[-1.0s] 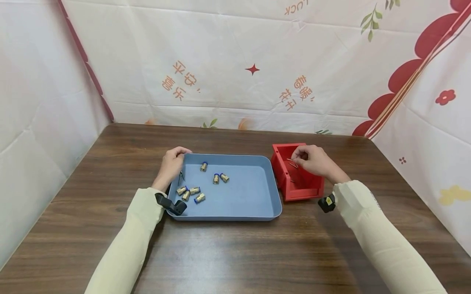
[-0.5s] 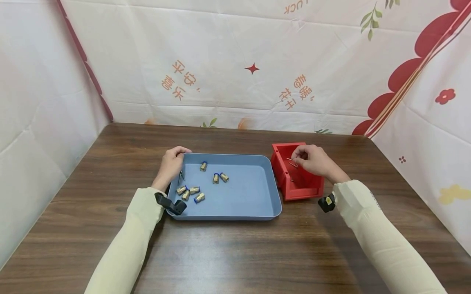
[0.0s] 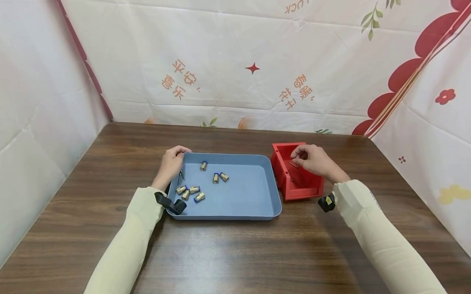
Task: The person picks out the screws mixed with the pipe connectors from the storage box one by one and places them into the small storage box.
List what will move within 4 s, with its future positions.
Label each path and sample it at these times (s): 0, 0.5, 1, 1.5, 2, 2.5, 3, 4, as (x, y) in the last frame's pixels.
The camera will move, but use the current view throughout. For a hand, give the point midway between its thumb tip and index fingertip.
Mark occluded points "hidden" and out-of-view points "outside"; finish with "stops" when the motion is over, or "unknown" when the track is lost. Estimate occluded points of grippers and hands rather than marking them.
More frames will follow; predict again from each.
right hand: (302, 161) (298, 156) (288, 151) (265, 149) (242, 155) (225, 161) (211, 167) (191, 173)

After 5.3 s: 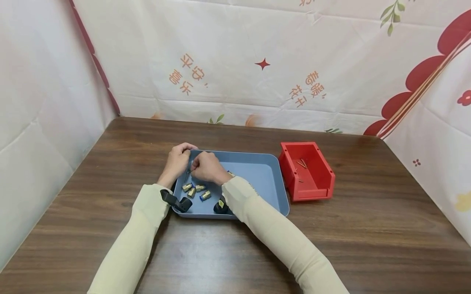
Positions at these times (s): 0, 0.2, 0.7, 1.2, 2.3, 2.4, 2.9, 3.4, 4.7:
short dark screw: (191, 171) (191, 171) (197, 169) (211, 165) (263, 153) (268, 153) (287, 155) (299, 158) hidden
right hand: (201, 174) (201, 174) (207, 169) (222, 165) (273, 155) (279, 154) (300, 156) (312, 159) (305, 154)

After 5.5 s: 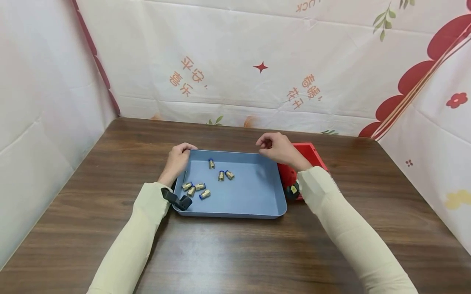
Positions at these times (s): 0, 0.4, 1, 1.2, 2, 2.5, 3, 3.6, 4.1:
right hand: (266, 149) (249, 152) (227, 161) (220, 164) (200, 173) (193, 175) (193, 177) (195, 179) (199, 176)

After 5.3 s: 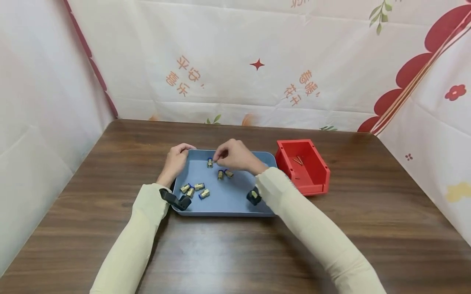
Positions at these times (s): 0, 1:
long dark screw: (213, 161) (292, 156)
right hand: (224, 162) (302, 157)

